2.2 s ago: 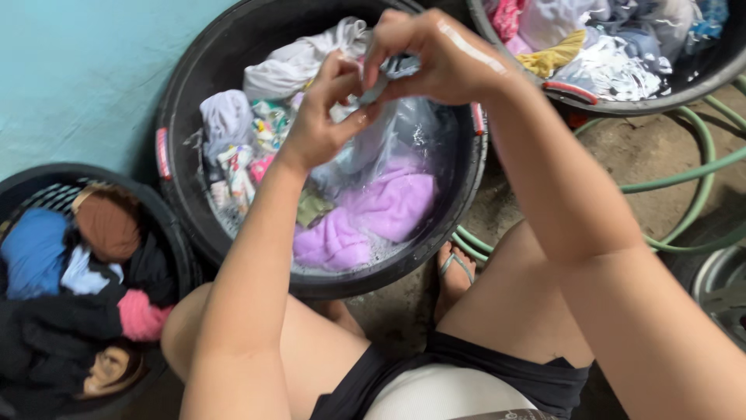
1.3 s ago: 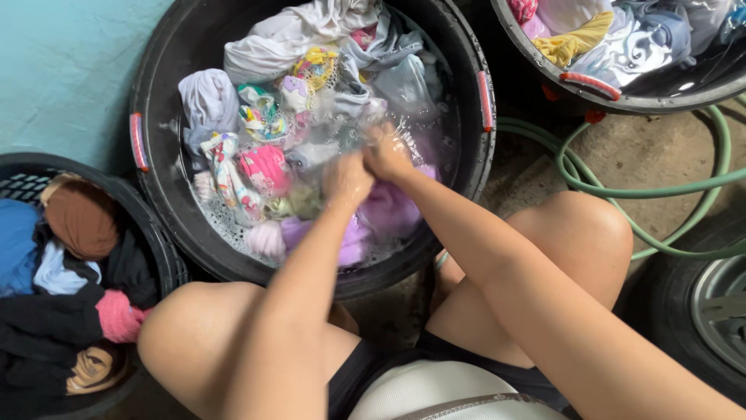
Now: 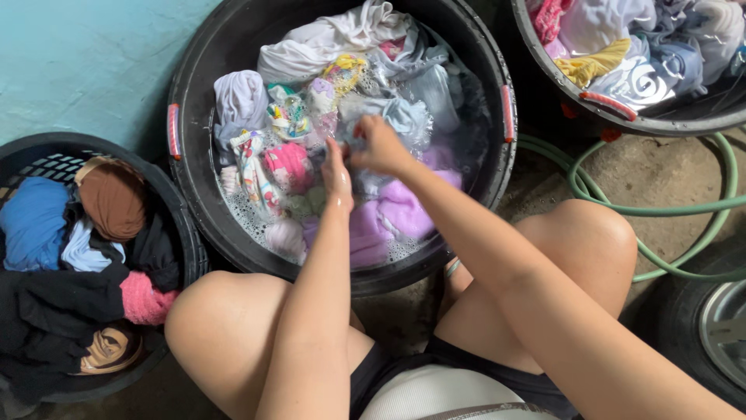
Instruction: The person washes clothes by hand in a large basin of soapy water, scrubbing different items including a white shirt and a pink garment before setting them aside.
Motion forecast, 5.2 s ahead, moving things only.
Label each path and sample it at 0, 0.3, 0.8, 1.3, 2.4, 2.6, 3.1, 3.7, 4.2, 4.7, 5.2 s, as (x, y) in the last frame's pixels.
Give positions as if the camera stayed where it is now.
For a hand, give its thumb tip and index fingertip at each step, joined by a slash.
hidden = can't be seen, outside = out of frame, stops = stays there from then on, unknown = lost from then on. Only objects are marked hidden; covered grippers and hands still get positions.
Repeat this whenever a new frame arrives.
small light blue garment: (390, 126) (393, 124) (374, 102) (388, 148) (369, 118) (375, 125) (390, 151) (387, 128) (405, 139) (381, 138) (379, 131)
left hand: (328, 141)/(345, 140) (363, 167)/(363, 173) (349, 116)/(352, 102) (377, 159)/(365, 139) (307, 120)/(320, 95) (345, 35)/(346, 50) (392, 158)/(370, 101) (374, 138)/(365, 101) (416, 177)/(434, 150) (361, 150)/(369, 164) (338, 123)/(340, 119)
right hand: (359, 151)/(365, 127) (368, 162)/(375, 160) (404, 52)/(385, 63) (422, 141)/(417, 130) (414, 127)/(412, 67) (417, 79)/(410, 39) (389, 134)/(405, 140) (422, 103)/(424, 103) (411, 91)/(383, 96) (406, 71)/(400, 90) (421, 78)/(409, 90)

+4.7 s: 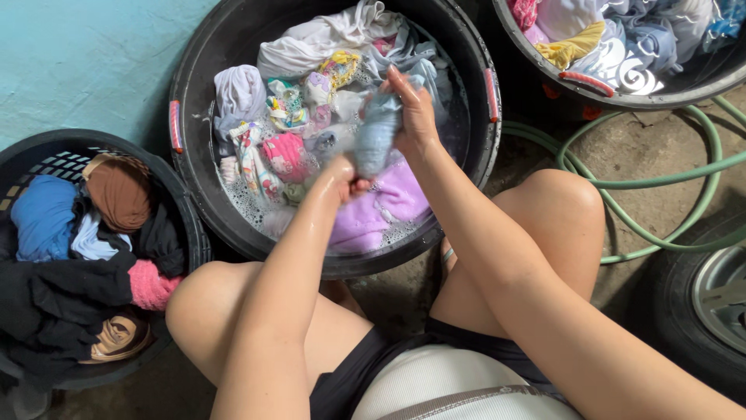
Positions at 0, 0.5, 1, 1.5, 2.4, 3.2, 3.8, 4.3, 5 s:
small light blue garment: (377, 134) (374, 127) (368, 149) (408, 144) (555, 33) stops
white shirt: (321, 40) (321, 40) (321, 40) (321, 40) (316, 33) (328, 94) (359, 100) (368, 134) (355, 108)
left hand: (358, 150)/(367, 163) (336, 121)/(337, 118) (382, 111)/(376, 139) (427, 139)/(415, 140) (366, 154)/(353, 132) (342, 143)/(325, 124) (351, 137)/(344, 103) (360, 153)/(356, 121) (325, 116)/(330, 115)
right hand: (396, 69)/(392, 88) (412, 78)/(402, 90) (356, 212)/(356, 207) (370, 214)/(358, 202) (379, 67)/(362, 37) (378, 121)/(372, 122) (396, 43)/(393, 32) (381, 143)/(412, 115) (333, 141)/(349, 129)

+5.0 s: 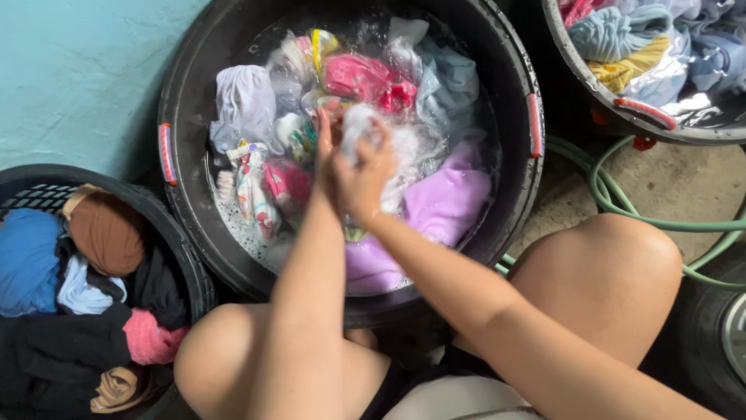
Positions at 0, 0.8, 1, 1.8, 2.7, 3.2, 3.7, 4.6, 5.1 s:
white shirt: (373, 146) (359, 163) (359, 163) (353, 186) (349, 142) (348, 130) (374, 178) (367, 119) (380, 145)
left hand: (327, 117)/(332, 114) (360, 127)/(349, 114) (372, 165)/(356, 144) (320, 122)/(320, 122) (363, 165)/(332, 145) (306, 115)/(307, 108) (347, 113)/(347, 114) (363, 130)/(342, 119) (337, 121)/(343, 121)
right hand: (338, 154)/(356, 138) (372, 158)/(389, 126) (381, 147)/(394, 117) (302, 195)/(311, 178) (388, 142)/(393, 125) (360, 152)/(371, 141) (380, 94)/(397, 97) (386, 143)/(391, 132) (314, 201)/(330, 184)

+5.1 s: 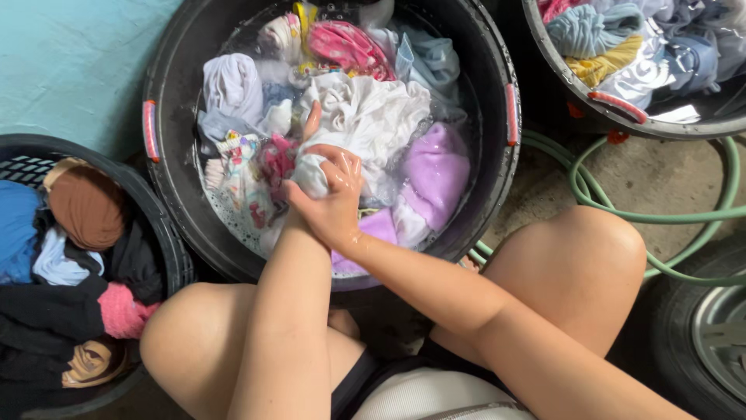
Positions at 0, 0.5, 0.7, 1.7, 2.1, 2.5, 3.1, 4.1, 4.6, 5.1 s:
white shirt: (359, 128) (367, 142) (370, 157) (374, 160) (375, 159) (367, 138) (369, 148) (368, 144) (347, 83) (325, 83)
left hand: (323, 112)/(329, 113) (353, 160)/(330, 148) (345, 139)/(332, 108) (335, 169)/(328, 153) (349, 158)/(330, 139) (311, 112)/(302, 98) (311, 160)/(312, 142) (346, 155)/(344, 144) outside (258, 64)/(236, 22)
right hand: (297, 183)/(312, 167) (391, 134)/(414, 133) (392, 130)/(389, 120) (432, 114)/(431, 113) (421, 154)/(428, 144) (431, 83)/(427, 84) (447, 128)/(423, 98) (380, 150)/(383, 134) (404, 63)/outside unknown

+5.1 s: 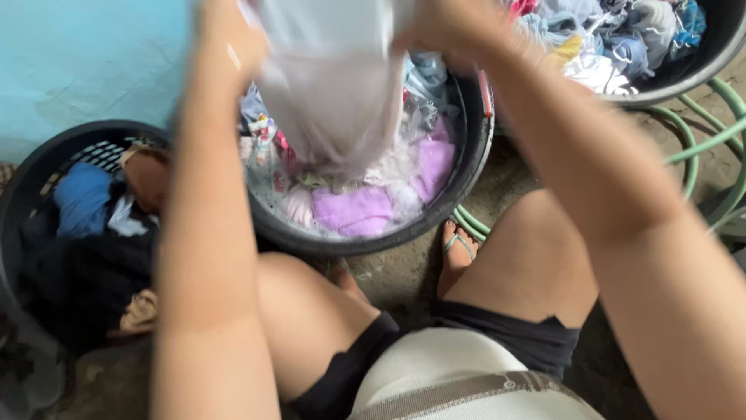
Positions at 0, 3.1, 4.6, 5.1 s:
white shirt: (330, 87) (403, 51) (385, 116) (400, 110)
left hand: (277, 74)/(261, 44) (354, 122)/(306, 87) (333, 90)/(353, 100) (403, 106)/(433, 75)

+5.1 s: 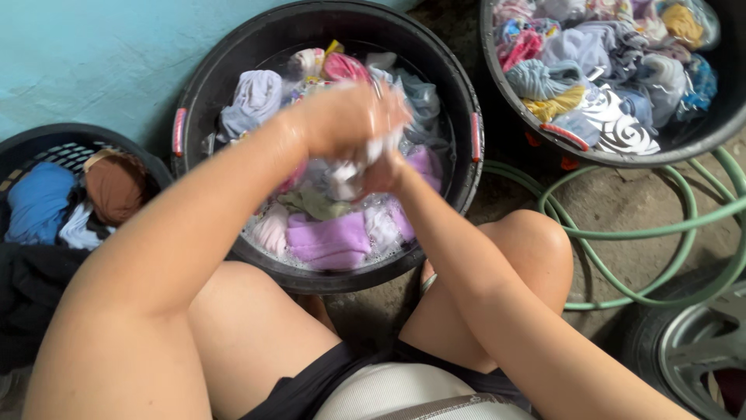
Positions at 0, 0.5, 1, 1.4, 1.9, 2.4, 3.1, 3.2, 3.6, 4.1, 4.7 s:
white shirt: (373, 140) (318, 108) (300, 140) (343, 198) (361, 215) (441, 85) (543, 38) stops
larger pale blue garment: (420, 105) (420, 105) (420, 105) (420, 105) (420, 105) (420, 105) (420, 105) (389, 107) (393, 152) (376, 135) (343, 138)
left hand: (371, 139)/(402, 111) (310, 123)/(287, 89) (308, 108)/(342, 118) (372, 170)/(372, 177) (374, 188)/(366, 183) (360, 64)/(411, 77) (429, 177)/(418, 140) (410, 188)/(404, 150) (363, 204)/(358, 202) (380, 175)/(354, 153) (339, 150)/(322, 130)
right hand: (369, 126)/(340, 136) (370, 62)/(355, 66) (297, 161)/(301, 145) (314, 251)/(310, 244) (320, 264)/(310, 255) (515, 63)/(509, 65) (423, 97)/(419, 82) (407, 123)/(401, 99) (368, 189)/(380, 167) (346, 92)/(361, 84) (379, 122)/(395, 102)

